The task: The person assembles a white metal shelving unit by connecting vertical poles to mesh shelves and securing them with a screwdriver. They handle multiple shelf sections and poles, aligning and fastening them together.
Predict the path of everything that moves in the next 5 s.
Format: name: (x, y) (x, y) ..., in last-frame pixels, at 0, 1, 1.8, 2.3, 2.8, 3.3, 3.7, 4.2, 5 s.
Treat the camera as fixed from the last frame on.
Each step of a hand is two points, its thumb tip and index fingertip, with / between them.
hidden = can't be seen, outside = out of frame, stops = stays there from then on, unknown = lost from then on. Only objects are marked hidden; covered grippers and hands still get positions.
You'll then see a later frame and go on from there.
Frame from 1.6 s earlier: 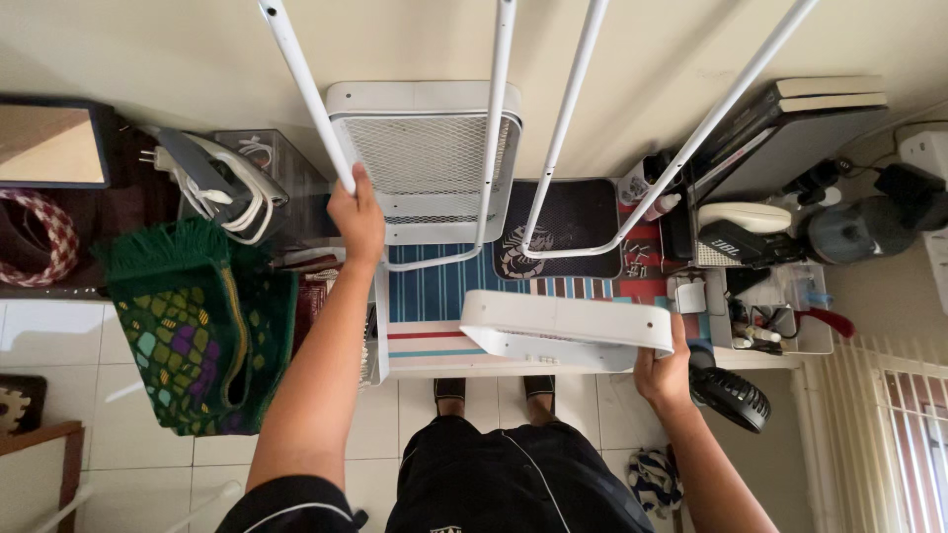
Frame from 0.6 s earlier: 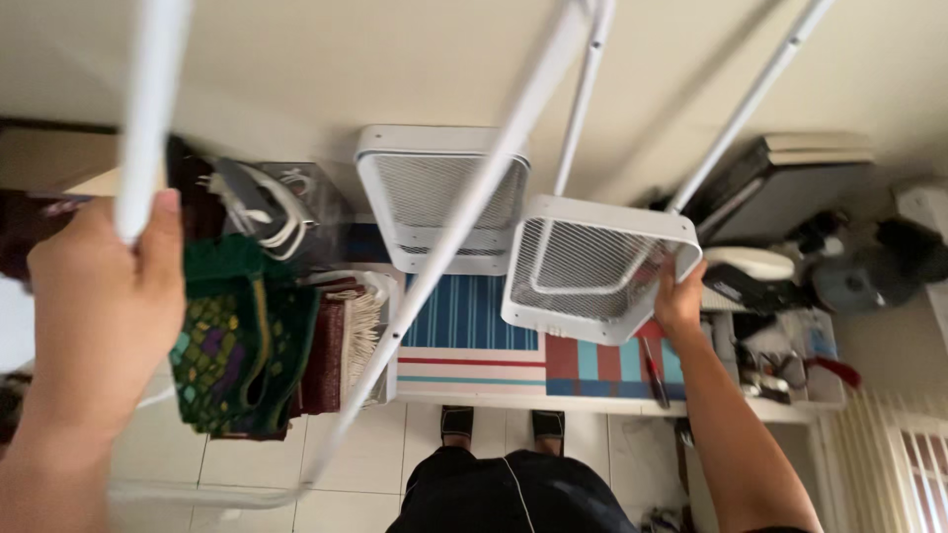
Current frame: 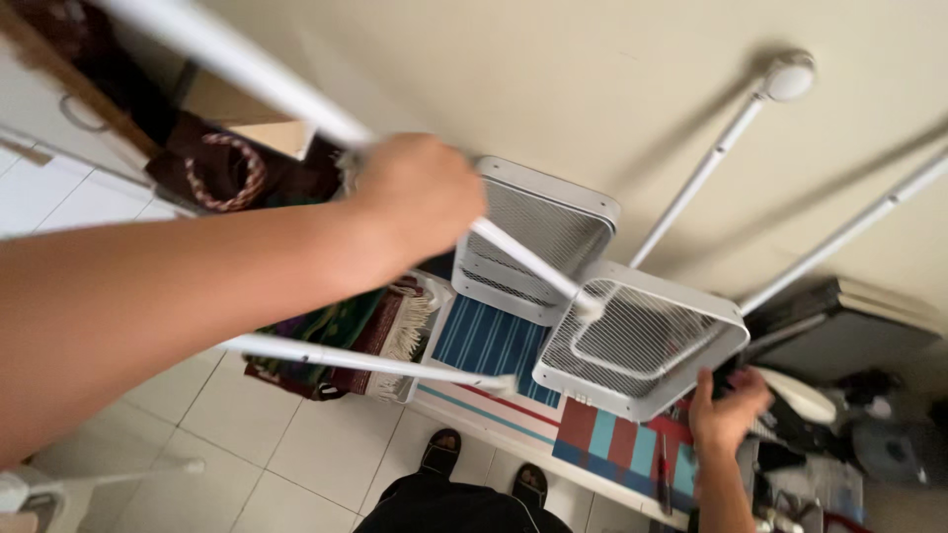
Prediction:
white U-shaped metal pole frame: (415, 178) (592, 240) (346, 262) (362, 326) (454, 378) (458, 406) (446, 420) (448, 465) (417, 427)
white caster wheel: (590, 308) (544, 441) (440, 382) (505, 378) (557, 399) (570, 405) (566, 408) hidden hidden
left hand: (417, 210)/(406, 209) (456, 228)/(391, 160) (395, 341)/(422, 343) (401, 359)/(432, 354) (456, 383)/(450, 370) (465, 406)/(470, 401) (499, 411)/(491, 412) (544, 414)/(514, 418) (541, 410)/(507, 416)
right hand: (704, 372)/(748, 368) (571, 384)/(549, 392) (588, 298)/(582, 288) (544, 467)/(546, 468) (687, 437)/(689, 439) (673, 421)/(677, 406) (607, 418)/(598, 417) (560, 414)/(555, 422) (552, 406)/(540, 405)

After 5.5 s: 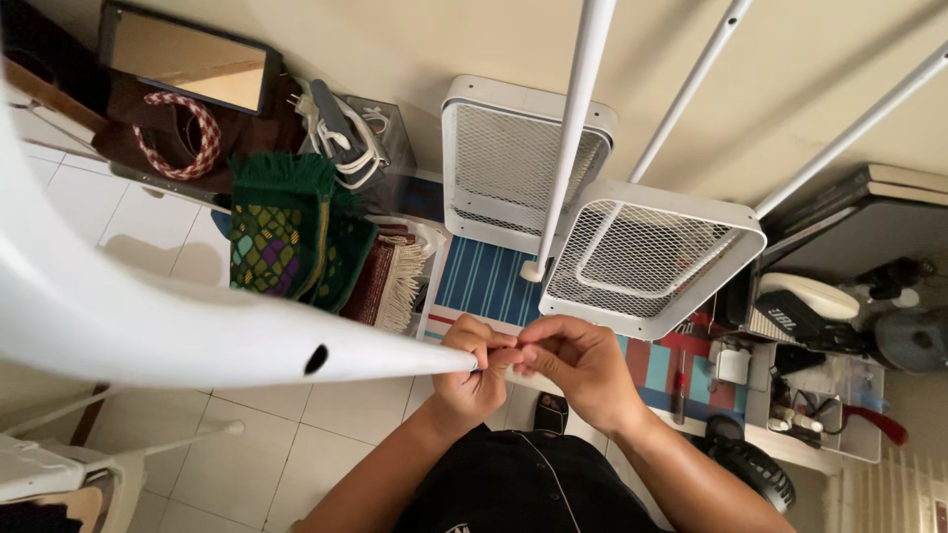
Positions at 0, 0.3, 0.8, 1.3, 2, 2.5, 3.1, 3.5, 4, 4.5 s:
white U-shaped metal pole frame: (407, 357) (418, 332) (434, 335) (450, 304) (557, 249) (560, 249) (639, 313) (655, 320) (632, 298) (536, 226)
small metal screw: (517, 346) (526, 349) (520, 342) (523, 347) (520, 347) (508, 362) (497, 376) (504, 377) hidden hidden
left hand: (520, 350)/(483, 358) (519, 344)/(484, 353) (522, 342)/(487, 351) (520, 336)/(489, 340) (526, 353)/(502, 327) (526, 337)/(524, 331) (496, 374)/(499, 369) (509, 379)/(510, 365) (506, 378)/(510, 356) (516, 392)/(516, 370)
right hand: (530, 350)/(521, 344) (522, 355)/(534, 338) (532, 348)/(519, 350) (543, 348)/(550, 342) (536, 350)/(542, 351) (556, 301)/(559, 292) (846, 248)/(781, 307) (907, 247)/(867, 308) (733, 265)/(696, 240) (581, 233)/(597, 239)

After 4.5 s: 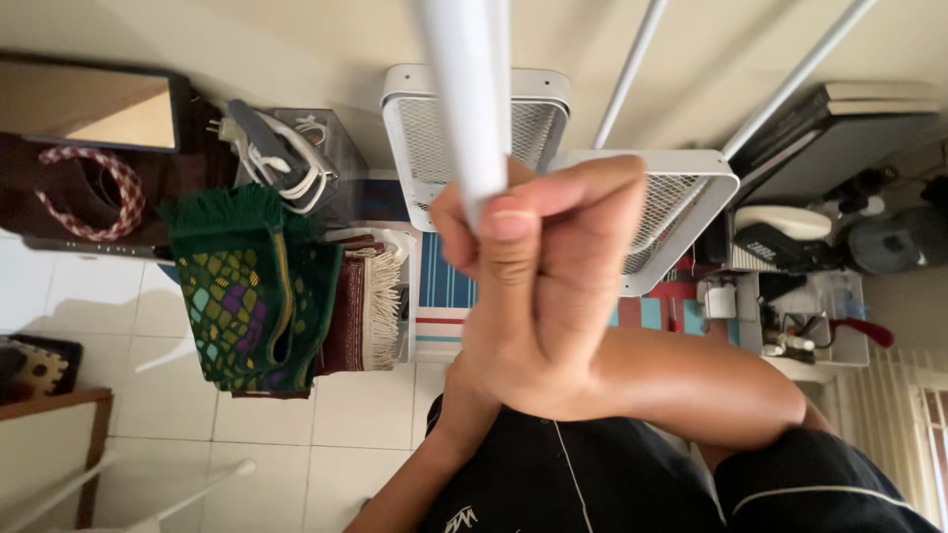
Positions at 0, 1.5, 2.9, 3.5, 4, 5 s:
white U-shaped metal pole frame: (486, 200) (384, 195) (380, 203) (406, 202) (396, 275) (306, 361)
left hand: (513, 366)/(508, 345) (486, 321)/(479, 304) (476, 315)/(471, 298) (479, 314)/(473, 297) (461, 310)/(451, 292) (409, 311)/(415, 328)
right hand: (506, 209)/(526, 210) (454, 235)/(495, 232) (464, 237)/(505, 240) (480, 240)/(515, 244) (465, 308)/(487, 296) (488, 336)/(485, 338)

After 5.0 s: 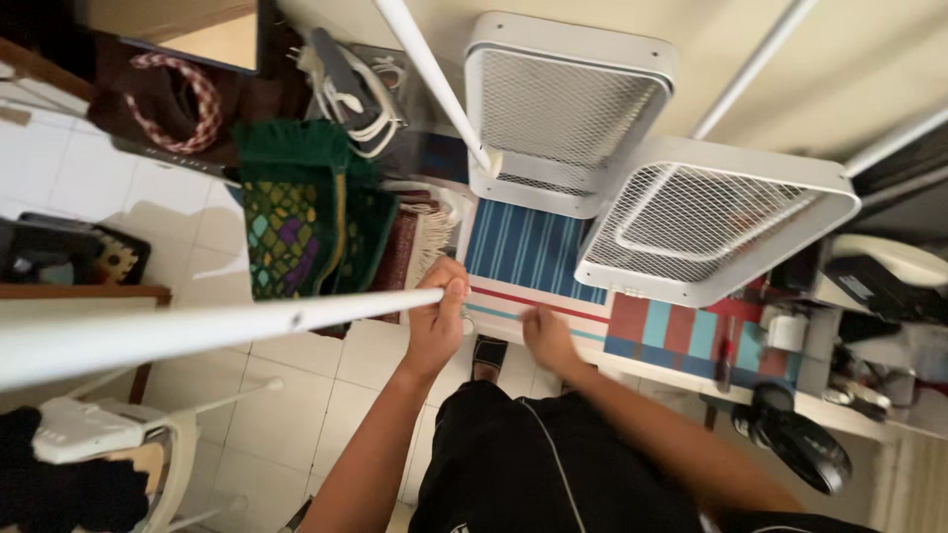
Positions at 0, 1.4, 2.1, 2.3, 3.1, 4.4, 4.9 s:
white U-shaped metal pole frame: (348, 308) (269, 309) (312, 229) (330, 226) (347, 270) (485, 231) (423, 255)
white caster wheel: hidden (508, 385) (504, 398) (498, 427) (430, 450) hidden hidden
left hand: (460, 280)/(462, 298) (356, 315)/(381, 346) (409, 283)/(412, 327) (424, 291)/(426, 332) (422, 374)/(403, 406) (481, 308)/(474, 322) (506, 298)/(502, 308)
right hand: (528, 313)/(525, 314) (526, 390)/(502, 328) (567, 367)/(506, 387) (539, 432)/(480, 361) (463, 425)/(439, 356) (535, 217)/(536, 214) (531, 224)/(536, 220)

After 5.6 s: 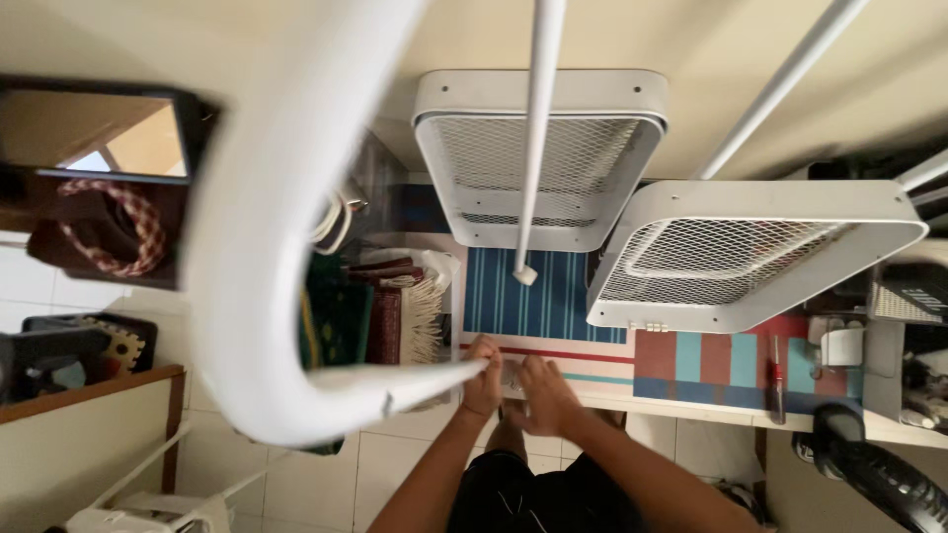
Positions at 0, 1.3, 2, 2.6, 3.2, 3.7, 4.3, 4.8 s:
white U-shaped metal pole frame: (422, 385) (389, 343) (399, 329) (397, 337) (390, 336) (413, 391) (458, 437) (463, 437)
white caster wheel: (512, 379) (569, 363) (537, 355) (535, 354) (508, 373) hidden hidden hidden
left hand: (500, 354)/(494, 364) (509, 358)/(496, 367) (507, 358)/(496, 369) (506, 356)/(496, 366) (506, 355)/(496, 365) (515, 366)/(504, 371) (519, 371)/(506, 373) (517, 364)/(503, 369)
right hand: (517, 408)/(516, 365) (549, 366)/(567, 376) (588, 373)/(585, 347) (519, 381)/(521, 348) (505, 382)/(500, 365) (496, 387)/(496, 365) (512, 370)/(512, 354) (745, 333)/(812, 328)

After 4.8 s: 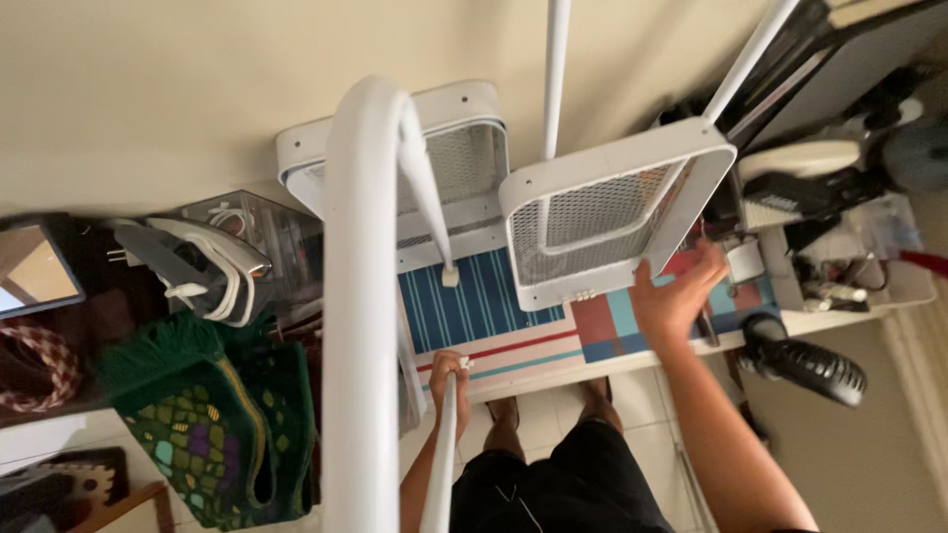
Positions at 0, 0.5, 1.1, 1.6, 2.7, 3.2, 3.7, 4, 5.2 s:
white U-shaped metal pole frame: (441, 452) (452, 329) (471, 314) (544, 315) (571, 294) (568, 293) (492, 318) (529, 328) (539, 342)
white mesh shelf basket: (610, 215) (631, 211) (656, 185) (591, 223) stops
white mesh shelf basket: (430, 178) (430, 178) (430, 178) (403, 192) (405, 220) (294, 140) (745, 262) (863, 293) (609, 352)
left hand: (467, 365)/(457, 375) (480, 363)/(471, 375) (480, 358)/(476, 368) (473, 364)/(463, 376) (471, 364)/(465, 376) (473, 362)/(463, 374) (474, 368)/(466, 380) stops
right hand: (643, 264)/(690, 242) (698, 218)/(701, 221) (717, 189)/(727, 195) (462, 168)/(450, 150) (432, 195)/(422, 174) (485, 75)/(478, 56) unknown

